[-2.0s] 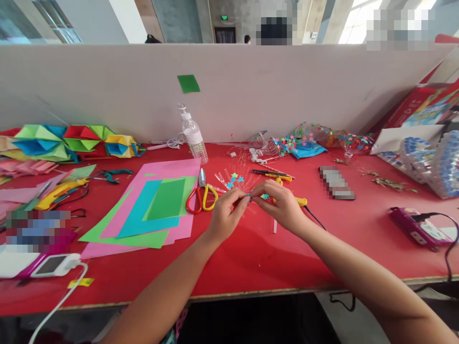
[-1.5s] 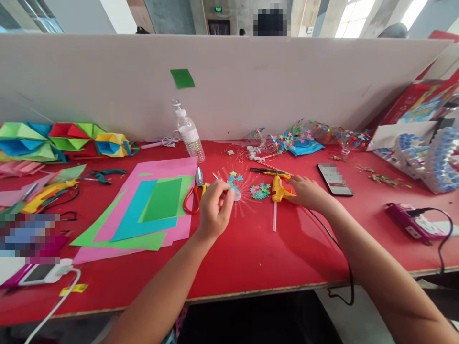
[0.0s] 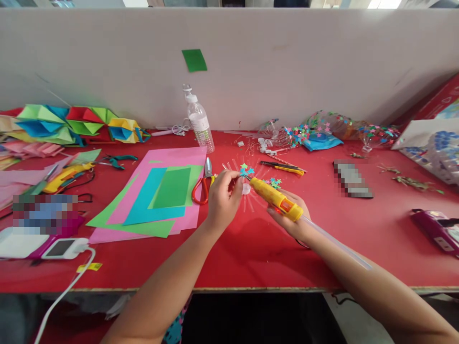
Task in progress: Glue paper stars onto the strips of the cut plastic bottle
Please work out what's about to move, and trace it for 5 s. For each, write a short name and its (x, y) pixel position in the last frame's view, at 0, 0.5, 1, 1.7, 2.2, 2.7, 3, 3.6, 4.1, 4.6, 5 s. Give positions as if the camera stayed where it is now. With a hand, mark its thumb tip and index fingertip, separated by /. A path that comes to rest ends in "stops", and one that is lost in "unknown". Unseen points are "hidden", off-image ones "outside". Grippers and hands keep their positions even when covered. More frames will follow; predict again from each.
yellow hot glue gun: (277, 199) (276, 199) (278, 198) (277, 199) (276, 199) (289, 176) (292, 186) (296, 188) stops
small blue paper star: (243, 175) (243, 175) (244, 175) (244, 175) (244, 175) (243, 173) (247, 176) (252, 187) (240, 177) (246, 181) (248, 179)
left hand: (241, 178)/(243, 180) (241, 178)/(242, 181) (241, 179)/(242, 182) (241, 179)/(243, 183) (240, 178)/(242, 181) (240, 179)/(242, 180) (246, 179)/(246, 181) (252, 188)/(249, 193) (240, 177)/(241, 183) (247, 182)/(248, 183) (247, 183)/(250, 180)
right hand: (266, 208)/(270, 210) (265, 208)/(269, 209) (265, 208)/(274, 212) (266, 208)/(277, 214) (267, 207)/(279, 214) (285, 188)/(286, 179) (299, 195)/(296, 190) (262, 190)/(258, 192) (261, 169)/(261, 176) (264, 171)/(265, 175) (260, 181)/(261, 184)

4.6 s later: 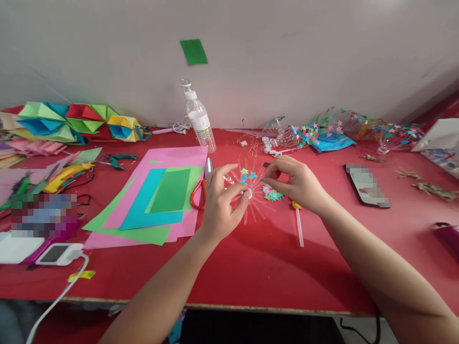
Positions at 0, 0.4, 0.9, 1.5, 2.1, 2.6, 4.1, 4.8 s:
right hand: (267, 179)/(269, 183) (263, 189)/(264, 191) (260, 195)/(260, 197) (259, 192)/(259, 194) (258, 187)/(259, 189) (256, 190)/(259, 192) (259, 200)/(253, 202) (258, 196)/(254, 199)

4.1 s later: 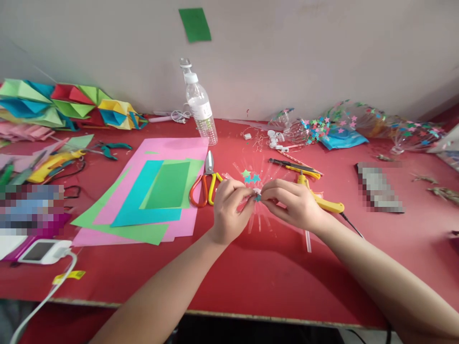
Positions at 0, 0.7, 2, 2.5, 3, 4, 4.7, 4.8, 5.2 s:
clear plastic bottle top cut into radiating strips: (256, 193) (255, 194) (253, 192) (253, 192) (252, 192) (254, 192) (252, 190) (251, 190) (248, 188)
small blue paper star: (258, 198) (258, 198) (257, 190) (257, 190) (257, 189) (259, 190) (261, 192) (261, 191) (258, 182)
left hand: (254, 193)/(256, 195) (256, 196)/(259, 198) (254, 188)/(253, 197) (254, 188)/(252, 199) (255, 189)/(251, 200) (257, 191)/(259, 198) (252, 189)/(255, 197) (251, 189)/(254, 193) (243, 182)/(244, 171)
right hand: (267, 202)/(260, 204) (266, 198)/(262, 201) (266, 190)/(264, 193) (266, 191)/(264, 195) (265, 191)/(263, 194) (262, 191)/(261, 195) (264, 189)/(265, 194) (265, 188)/(264, 193) (268, 185)/(262, 181)

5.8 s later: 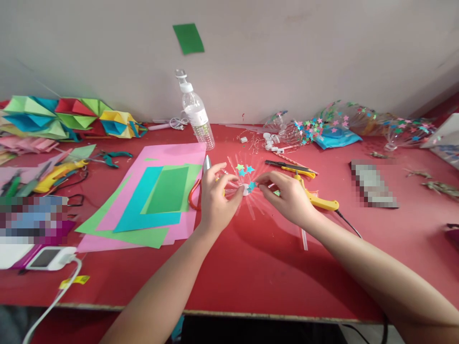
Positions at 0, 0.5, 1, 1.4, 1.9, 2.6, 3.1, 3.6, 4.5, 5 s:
yellow hot glue gun: (309, 196) (309, 196) (309, 196) (309, 196) (309, 196) (309, 196) (309, 196) (295, 194) (289, 219) (288, 218)
small blue paper star: hidden hidden hidden hidden hidden (262, 213) (241, 204) (246, 184) (248, 195) (248, 195)
left hand: (242, 185)/(239, 182) (238, 184)/(238, 180) (234, 184)/(238, 179) (227, 182)/(234, 177) (219, 177)/(225, 174) (259, 215)/(257, 226) (240, 208)/(236, 221) (245, 189)/(244, 199) (245, 200)/(246, 208) (245, 200)/(248, 208)
right hand: (263, 187)/(257, 187) (265, 183)/(263, 187) (254, 186)/(256, 188) (255, 181)/(256, 185) (270, 177)/(272, 181) (285, 203)/(277, 199) (312, 202)/(306, 196) (288, 205)/(292, 205) (280, 232)/(275, 229) (279, 232)/(279, 232)

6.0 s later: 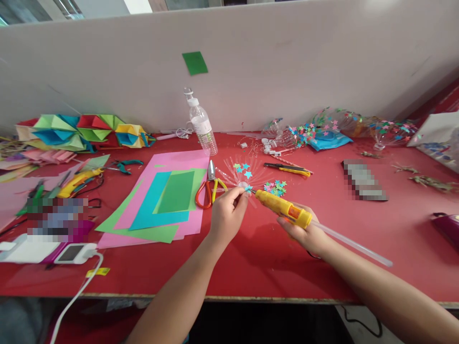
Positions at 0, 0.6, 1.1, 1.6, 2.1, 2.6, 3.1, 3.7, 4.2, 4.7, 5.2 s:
yellow hot glue gun: (284, 207) (296, 187) (298, 193) stops
clear plastic bottle top cut into radiating strips: (242, 187) (242, 187) (242, 187) (242, 187) (243, 185) (247, 184) (246, 182) (247, 183) (252, 180) (255, 191) (258, 197)
small blue paper star: (248, 174) (248, 174) (248, 174) (248, 174) (249, 171) (256, 176) (252, 167) (251, 169) (250, 179) (249, 182) (259, 191)
small blue paper star: (248, 189) (245, 186) (253, 194) (248, 193) (245, 184) (249, 190) (237, 180) (247, 168) (251, 186) (250, 199) (255, 206)
left hand: (246, 193)/(248, 202) (244, 191)/(244, 201) (251, 196)/(253, 205) (247, 191)/(249, 199) (244, 179)/(248, 176) (247, 191)/(250, 186) (236, 182)/(240, 177) (247, 171)/(248, 171) (250, 183)/(244, 181) (249, 195)/(251, 194) (249, 207)/(259, 200)
right hand: (276, 218)/(283, 224) (299, 199)/(296, 190) (281, 198)/(274, 196) (260, 193)/(259, 195) (253, 184)/(253, 187) (257, 193)/(254, 192) (255, 192)/(254, 194) (254, 193)/(253, 196) (257, 190)/(253, 190) (257, 203)/(254, 203) (262, 211)/(259, 210)

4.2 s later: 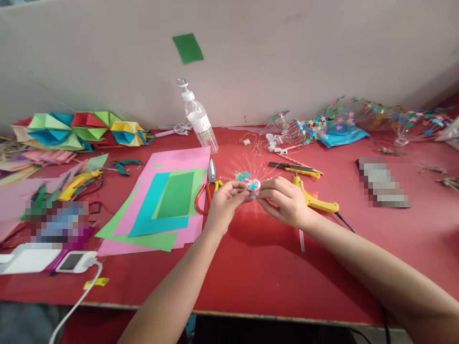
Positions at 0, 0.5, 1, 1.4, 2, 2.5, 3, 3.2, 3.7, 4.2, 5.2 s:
clear plastic bottle top cut into radiating strips: (255, 184) (257, 197) (261, 201) (260, 200) (260, 200) (262, 198) (260, 196) (258, 198) (254, 210) (252, 205) (252, 206)
small blue paper star: (252, 186) (251, 191) (263, 200) (267, 206) (267, 204) (263, 208) (254, 199) (249, 197) (234, 190) (250, 196) (253, 199)
small blue paper star: (253, 195) (253, 211) (258, 218) (258, 221) (259, 219) (254, 214) (245, 209) (241, 206) (232, 196) (239, 201) (238, 202)
left hand: (252, 191)/(246, 188) (251, 206)/(253, 205) (252, 219)/(263, 212) (254, 224)/(265, 216) (254, 222)/(262, 218) (255, 214)/(257, 214) (249, 208)/(249, 210) (245, 205)/(244, 207) (235, 198)/(234, 200) (242, 201)/(239, 205) (239, 200)/(239, 208)
right hand: (260, 201)/(256, 201) (260, 216)/(256, 217) (266, 223)/(262, 222) (266, 225)/(263, 224) (264, 224)/(262, 220) (261, 223)/(259, 217) (261, 228)/(256, 230) (267, 223)/(261, 219) (281, 195)/(277, 193) (262, 210)/(260, 208) (262, 211)/(259, 208)

